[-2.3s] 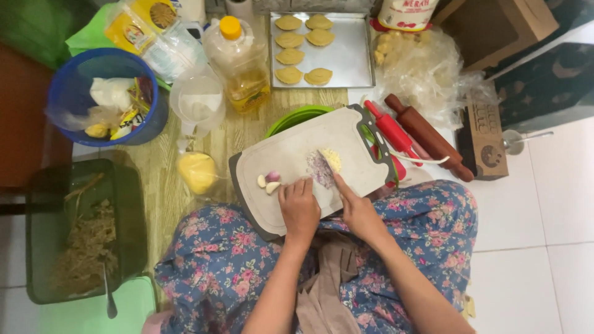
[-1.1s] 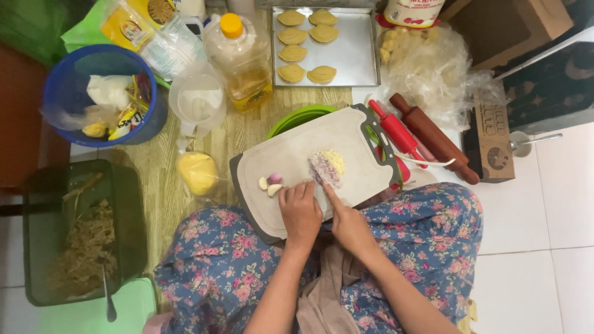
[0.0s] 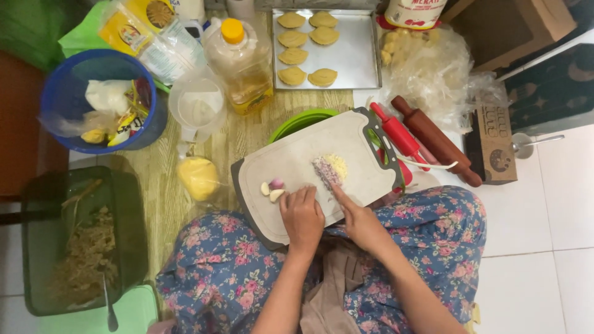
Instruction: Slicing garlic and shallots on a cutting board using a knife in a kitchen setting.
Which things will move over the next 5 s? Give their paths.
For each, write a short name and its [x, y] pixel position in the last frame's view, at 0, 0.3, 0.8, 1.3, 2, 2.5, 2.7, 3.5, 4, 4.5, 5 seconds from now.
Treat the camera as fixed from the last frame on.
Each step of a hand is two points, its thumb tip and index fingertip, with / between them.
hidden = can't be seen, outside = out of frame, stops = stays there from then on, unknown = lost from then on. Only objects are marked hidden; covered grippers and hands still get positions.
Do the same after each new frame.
kitchen knife with white handle: [332, 185] [326, 190] [334, 185] [330, 187] [335, 187] [328, 186] [328, 187] [350, 195] [355, 198] [362, 199] [369, 203]
left hand: [313, 200]/[315, 188] [313, 199]/[316, 188] [312, 200]/[316, 189] [312, 199]/[315, 189] [312, 199]/[316, 188] [311, 199]/[316, 189] [312, 199]/[316, 189] [346, 215]/[353, 198] [352, 210]/[353, 184] [346, 197]/[336, 172] [338, 194]/[332, 173]
right hand: [345, 210]/[331, 184] [340, 222]/[326, 193] [344, 211]/[332, 184] [341, 217]/[330, 187] [345, 216]/[335, 187] [338, 211]/[328, 186] [337, 211]/[327, 187] [357, 194]/[357, 174] [365, 199]/[355, 183] [369, 214]/[371, 176] [376, 218]/[385, 175]

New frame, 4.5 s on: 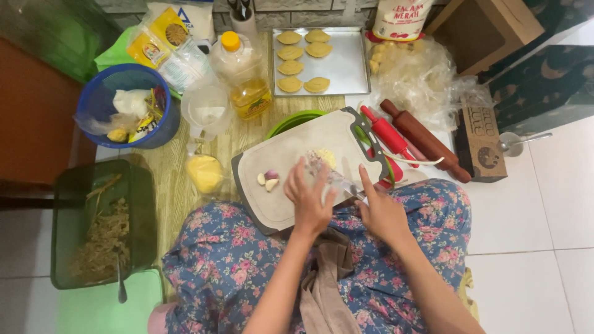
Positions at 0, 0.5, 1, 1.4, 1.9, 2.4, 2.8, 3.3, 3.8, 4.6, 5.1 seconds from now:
kitchen knife with white handle: [353, 189] [359, 192] [337, 197] [333, 198] [323, 193] [335, 191] [334, 192] [339, 192] [341, 176] [384, 138] [394, 136]
grey-edged cutting board: [309, 170] [309, 170] [309, 170] [309, 170] [309, 170] [309, 170] [309, 170] [309, 170] [307, 161] [304, 155] [306, 154]
pile of chopped shallot and garlic: [320, 162] [320, 162] [320, 162] [320, 162] [319, 165] [321, 161] [322, 161] [323, 162] [317, 150] stops
left hand: [337, 187]/[329, 164] [332, 187]/[327, 168] [274, 175]/[314, 165] [307, 187]/[302, 173] [298, 189]/[296, 170] [287, 181]/[293, 168] [267, 182]/[302, 170] [315, 193]/[305, 171] [320, 203]/[309, 170] [316, 189]/[314, 171] [314, 187]/[314, 170]
right hand: [360, 203]/[361, 167] [366, 207]/[373, 165] [349, 208]/[342, 204] [344, 211]/[341, 205] [329, 205]/[329, 201] [342, 206]/[341, 203] [340, 206]/[335, 203] [344, 205]/[345, 201] [342, 192]/[340, 189] [381, 157]/[389, 150] [388, 153]/[395, 149]

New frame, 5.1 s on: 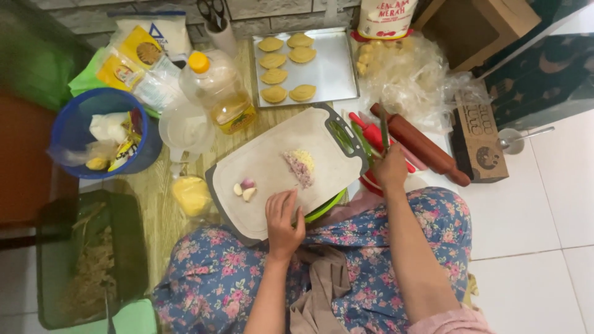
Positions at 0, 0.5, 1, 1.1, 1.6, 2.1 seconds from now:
kitchen knife with white handle: [385, 141] [404, 141] [371, 142] [379, 139] [374, 140] [388, 137]
right hand: [380, 159]/[387, 154] [386, 159]/[402, 156] [367, 155]/[377, 156] [375, 152]/[381, 153] [370, 161]/[380, 156] [382, 155]/[385, 145]

